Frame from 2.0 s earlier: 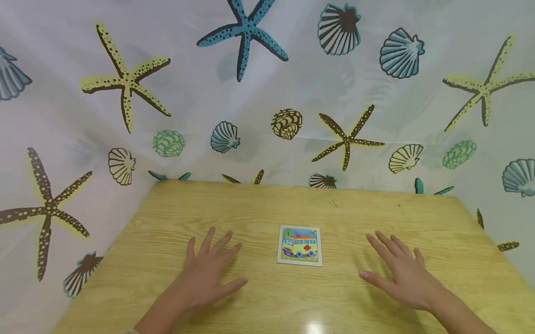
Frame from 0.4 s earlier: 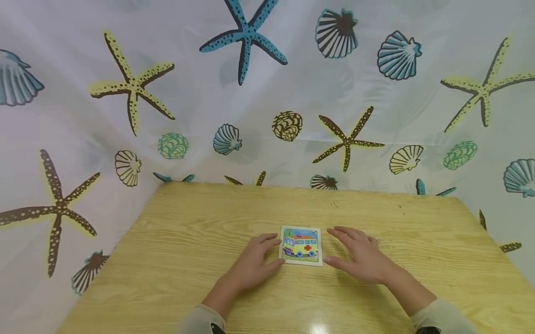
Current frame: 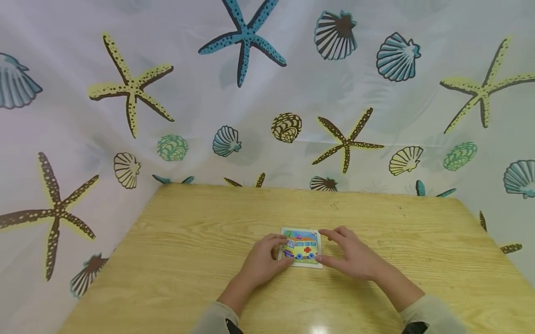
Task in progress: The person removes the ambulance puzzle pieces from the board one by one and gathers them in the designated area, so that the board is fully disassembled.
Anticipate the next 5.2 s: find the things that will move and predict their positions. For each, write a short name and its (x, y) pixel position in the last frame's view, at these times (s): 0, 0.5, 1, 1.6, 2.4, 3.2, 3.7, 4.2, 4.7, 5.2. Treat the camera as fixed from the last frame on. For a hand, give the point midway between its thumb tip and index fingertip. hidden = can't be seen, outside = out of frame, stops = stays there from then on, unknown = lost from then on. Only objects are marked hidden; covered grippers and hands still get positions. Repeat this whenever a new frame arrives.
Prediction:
right hand: (299, 235) (287, 232) (278, 229) (274, 230) (272, 232) (272, 235) (269, 232) stops

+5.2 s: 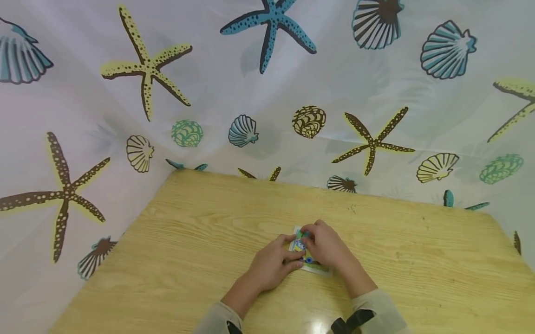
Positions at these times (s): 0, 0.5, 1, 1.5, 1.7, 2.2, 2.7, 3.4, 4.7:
green and blue corner puzzle piece: (300, 235) (301, 234) (300, 235) (300, 234) (300, 232) (303, 233) (307, 231) (331, 236) (337, 240)
right hand: (284, 229) (285, 229) (284, 228) (280, 227) (281, 224) (285, 224) (292, 223) (311, 227) (316, 225)

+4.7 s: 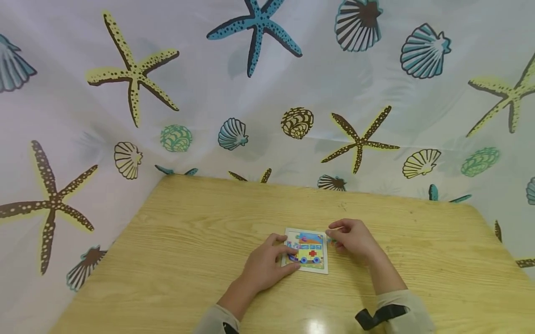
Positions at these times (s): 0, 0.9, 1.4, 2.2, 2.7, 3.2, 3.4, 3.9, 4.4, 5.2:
blue and pink edge puzzle piece: (306, 238) (304, 237) (305, 237) (304, 238) (303, 240) (311, 241) (317, 240) (332, 238) (356, 239) (354, 241)
right hand: (308, 224) (282, 226) (281, 231) (281, 231) (284, 229) (294, 229) (299, 228) (312, 226) (331, 226) (331, 231)

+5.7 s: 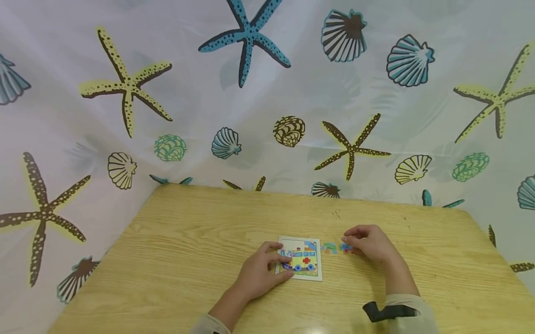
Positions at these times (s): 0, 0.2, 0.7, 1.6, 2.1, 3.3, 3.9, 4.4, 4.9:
blue and orange corner puzzle piece: (311, 246) (311, 246) (311, 246) (312, 245) (312, 245) (313, 242) (317, 236) (330, 254) (333, 258)
right hand: (322, 230) (317, 229) (298, 231) (291, 233) (287, 238) (286, 234) (292, 226) (305, 238) (311, 246)

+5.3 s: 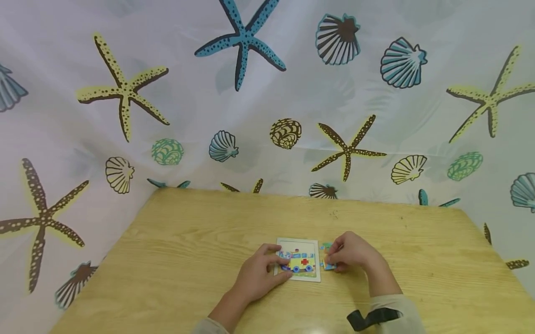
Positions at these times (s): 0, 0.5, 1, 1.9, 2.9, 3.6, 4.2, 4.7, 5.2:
ambulance windshield puzzle piece: (284, 256) (284, 256) (284, 256) (284, 256) (285, 258) (285, 257) (285, 257) (285, 254) (298, 250)
right hand: (308, 251) (310, 250) (308, 245) (291, 238) (275, 244) (275, 244) (275, 244) (274, 242) (284, 237)

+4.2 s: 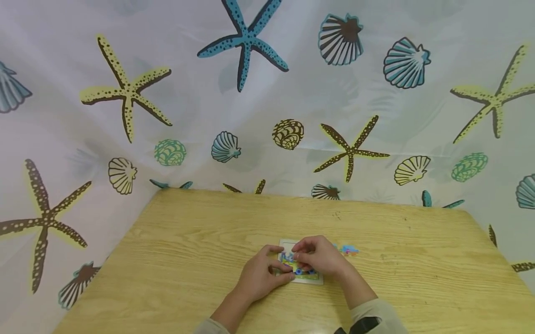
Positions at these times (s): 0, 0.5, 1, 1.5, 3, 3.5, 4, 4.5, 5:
ambulance windshield puzzle piece: (288, 258) (287, 255) (300, 252) (312, 256) (348, 261) (350, 262) stops
right hand: (277, 245) (276, 243) (286, 239) (296, 241) (329, 246) (331, 250) (332, 247) (322, 234) (298, 238)

